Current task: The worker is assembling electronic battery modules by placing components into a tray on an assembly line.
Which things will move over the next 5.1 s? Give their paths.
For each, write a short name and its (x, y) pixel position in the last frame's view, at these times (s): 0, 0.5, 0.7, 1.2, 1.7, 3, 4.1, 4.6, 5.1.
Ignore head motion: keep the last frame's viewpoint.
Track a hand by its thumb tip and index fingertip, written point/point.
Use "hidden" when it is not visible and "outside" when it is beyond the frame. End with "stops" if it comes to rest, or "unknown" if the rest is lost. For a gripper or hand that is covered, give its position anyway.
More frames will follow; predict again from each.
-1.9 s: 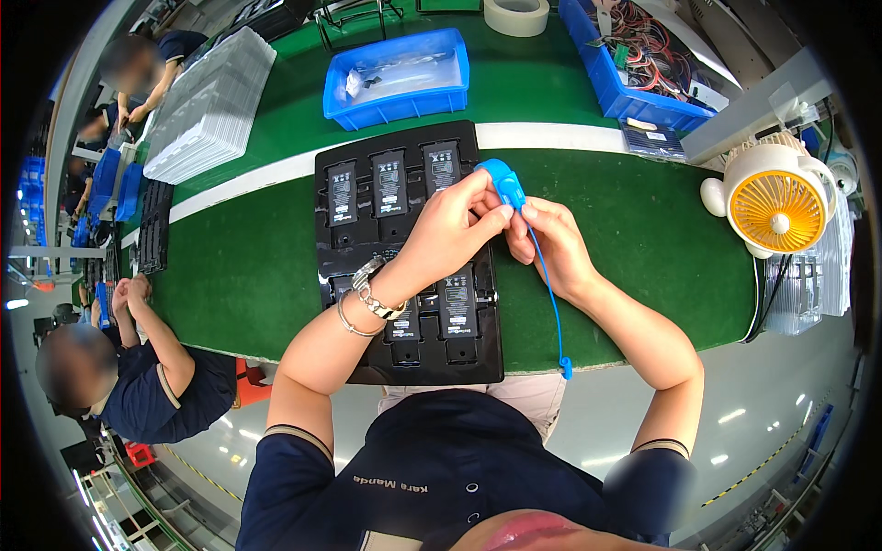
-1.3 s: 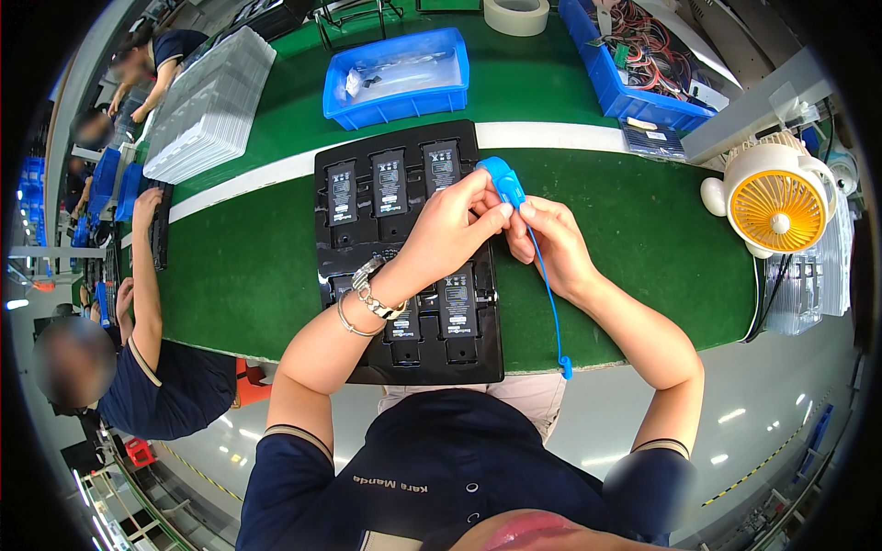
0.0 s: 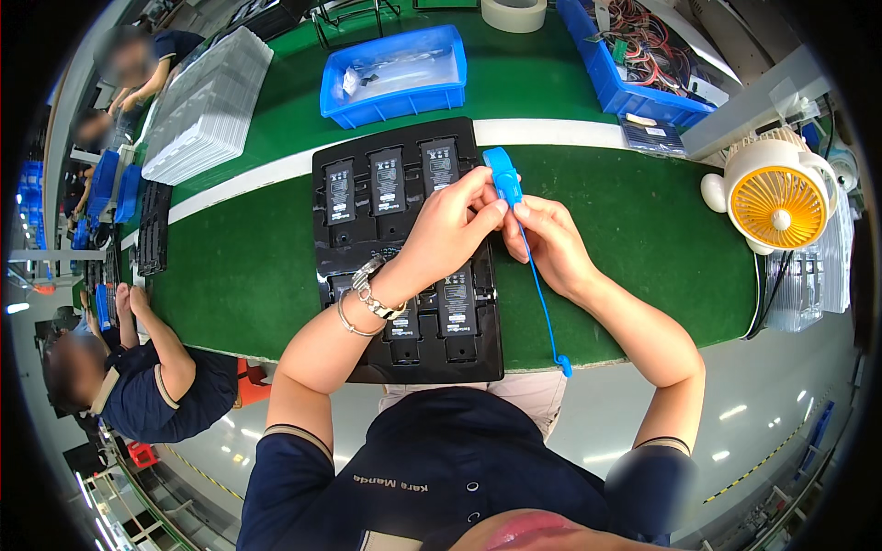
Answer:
left hand: (500, 206)/(509, 185) (500, 200)/(511, 185) (500, 199)/(511, 190) (500, 200)/(513, 205) (505, 199)/(515, 210) (504, 201)/(512, 214) (503, 205)/(521, 206) stops
right hand: (520, 205)/(512, 233) (518, 206)/(510, 236) (515, 209)/(504, 238) (511, 216)/(504, 250) stops

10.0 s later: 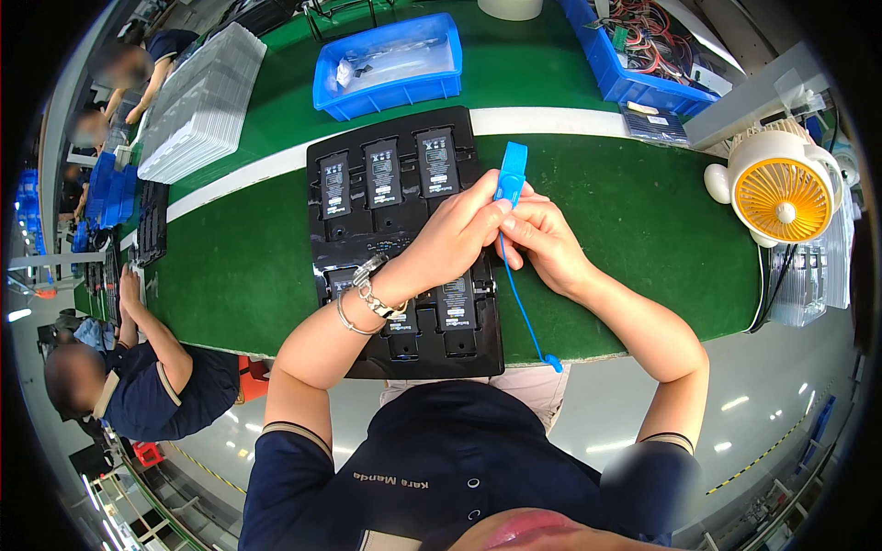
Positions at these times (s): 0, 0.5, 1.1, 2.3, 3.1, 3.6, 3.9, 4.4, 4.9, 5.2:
left hand: (503, 204)/(520, 193) (505, 202)/(519, 194) (508, 203)/(520, 200) (510, 199)/(508, 208) stops
right hand: (505, 216)/(488, 245) (504, 214)/(487, 246) (503, 216)/(489, 249) (498, 222)/(506, 261) (498, 224)/(491, 257) stops

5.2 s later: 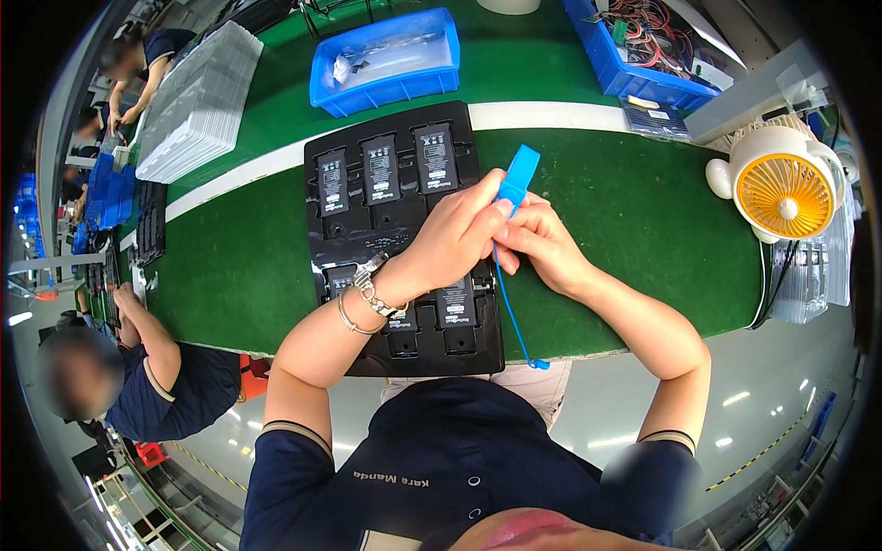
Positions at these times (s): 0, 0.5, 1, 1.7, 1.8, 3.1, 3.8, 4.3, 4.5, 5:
blue anti-static wrist strap with cord: (517, 178) (520, 177) (513, 174) (517, 175) (517, 175) (516, 164) (505, 159) (512, 162) (516, 163) (522, 175)
left hand: (505, 203)/(507, 205) (507, 209)/(505, 201) (518, 210)/(514, 196) (513, 202)/(518, 179) (512, 202)/(518, 179) (507, 186)/(513, 178) (502, 186)/(505, 178) (509, 186)/(512, 174) stops
right hand: (496, 226)/(485, 255) (499, 225)/(487, 254) (506, 220)/(493, 246) (507, 224)/(526, 238) (507, 225)/(525, 238) (535, 190)/(520, 232) (525, 188)/(513, 226) (529, 180)/(509, 180) (520, 184)/(507, 186) (513, 201)/(524, 190)

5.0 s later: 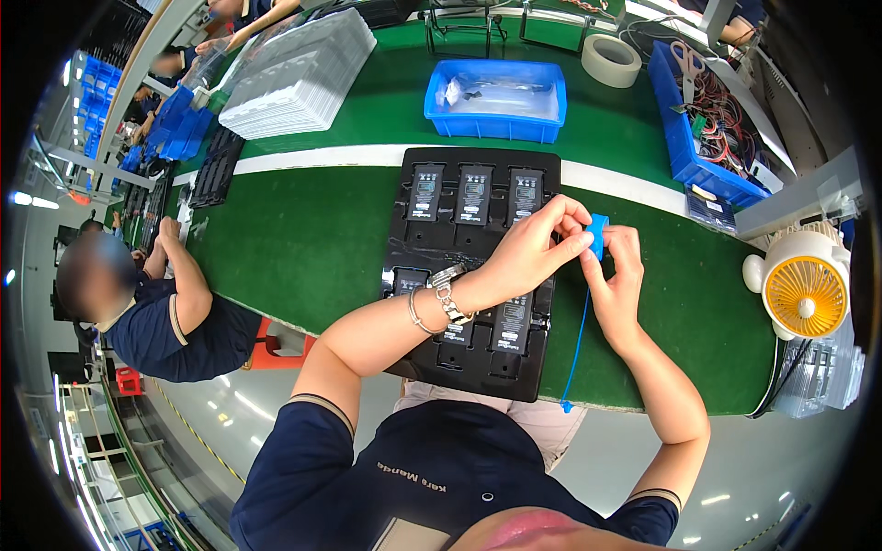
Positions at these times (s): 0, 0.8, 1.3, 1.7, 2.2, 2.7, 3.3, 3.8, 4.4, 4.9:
left hand: (587, 239)/(586, 227) (584, 247)/(572, 229) (590, 256)/(558, 253) (589, 252)/(558, 253) (588, 249)/(561, 250) (587, 251)/(562, 250) (586, 253)/(562, 251) (586, 252)/(560, 252) (585, 242)/(568, 255) (595, 253)/(565, 255)
right hand: (581, 254)/(592, 247) (581, 252)/(589, 241) (576, 259)/(584, 244) (574, 260)/(583, 246) (572, 260)/(581, 246) (573, 260)/(581, 255) (571, 262)/(581, 254) (570, 264)/(580, 253) (572, 267)/(582, 228) (573, 266)/(578, 239)

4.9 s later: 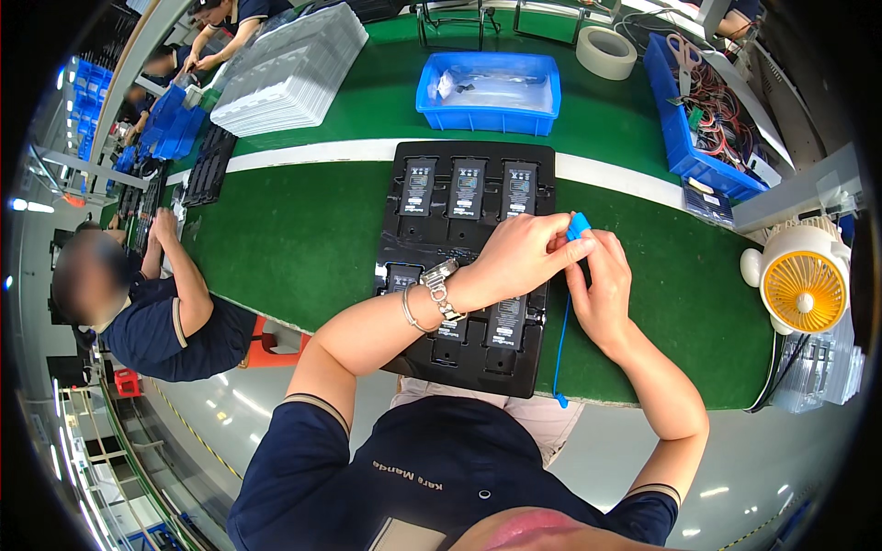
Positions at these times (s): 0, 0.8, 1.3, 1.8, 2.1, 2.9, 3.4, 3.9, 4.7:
blue anti-static wrist strap with cord: (579, 229) (587, 222) (589, 221) (593, 236) (594, 239) (592, 251) stops
left hand: (590, 247)/(560, 249) (581, 244)/(568, 240) (587, 242)/(576, 231) (591, 258)/(575, 248) (592, 263)/(574, 253) (584, 276)/(575, 260) (584, 277)/(579, 261) (585, 279)/(581, 261) (585, 279)/(573, 263)
right hand: (568, 260)/(572, 232) (569, 265)/(579, 219) (565, 270)/(588, 214) (565, 266)/(588, 205) (566, 264)/(589, 203) (562, 268)/(580, 208) (562, 263)/(566, 222) stops

